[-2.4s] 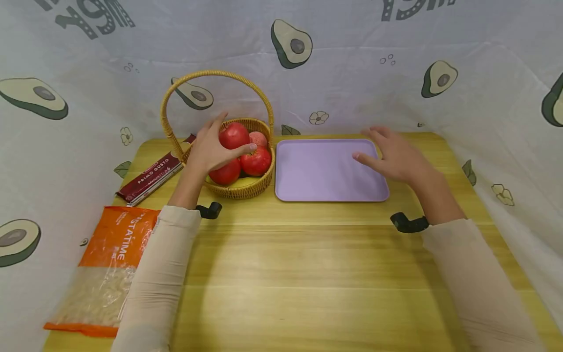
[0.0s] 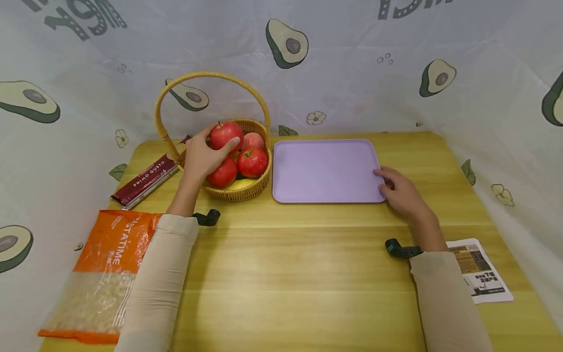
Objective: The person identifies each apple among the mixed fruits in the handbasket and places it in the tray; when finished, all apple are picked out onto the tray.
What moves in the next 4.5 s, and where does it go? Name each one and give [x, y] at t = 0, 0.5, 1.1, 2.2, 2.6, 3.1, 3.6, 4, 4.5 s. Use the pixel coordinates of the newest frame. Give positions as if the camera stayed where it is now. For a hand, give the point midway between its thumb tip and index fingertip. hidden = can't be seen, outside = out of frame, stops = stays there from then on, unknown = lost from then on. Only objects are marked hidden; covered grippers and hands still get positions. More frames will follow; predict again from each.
red apple: [226, 136] [230, 138] [246, 140] [304, 151] stops
left hand: [236, 129] [241, 132] [258, 136] [317, 146] [316, 143] [318, 144] [319, 148] [286, 151] [251, 153]

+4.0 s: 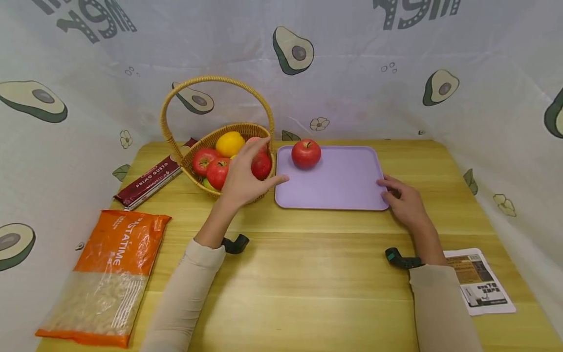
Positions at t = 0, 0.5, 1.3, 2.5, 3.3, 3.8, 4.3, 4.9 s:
red apple: [220, 174] [220, 174] [223, 171] [225, 171] [222, 166] [238, 163] [284, 162] [334, 157]
left hand: [290, 156] [255, 157] [240, 160] [239, 168] [238, 161] [254, 157] [301, 158] [348, 153]

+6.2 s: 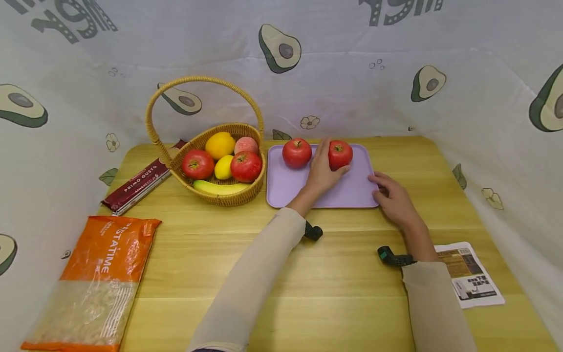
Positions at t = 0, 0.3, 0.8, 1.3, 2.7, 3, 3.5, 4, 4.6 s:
red apple: [246, 166] [246, 166] [246, 166] [246, 166] [245, 165] [246, 165] [247, 164] [247, 163] [239, 155]
left hand: [352, 151] [346, 155] [310, 162] [265, 159] [255, 158] [257, 157] [258, 158] [257, 156] [252, 149]

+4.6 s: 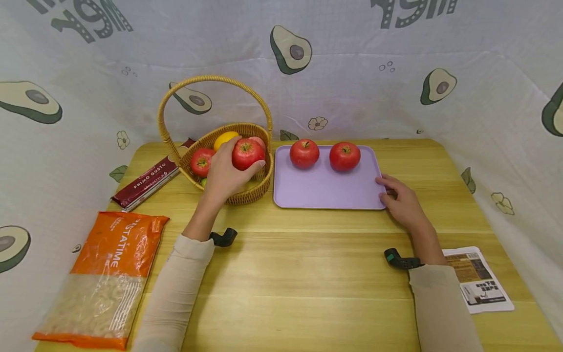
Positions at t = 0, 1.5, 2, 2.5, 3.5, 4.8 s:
red apple: [248, 154] [308, 172] [305, 177] stops
left hand: [261, 149] [318, 169] [316, 174] [310, 172] [229, 148] [221, 157]

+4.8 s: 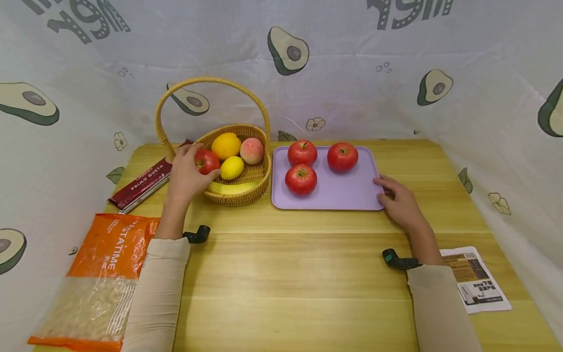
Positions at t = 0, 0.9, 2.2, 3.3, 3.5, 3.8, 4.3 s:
red apple: [206, 162] [209, 164] [214, 159] [296, 168] [321, 170] [341, 176] hidden
left hand: [219, 158] [220, 162] [228, 153] [311, 161] [334, 164] [356, 170] unknown

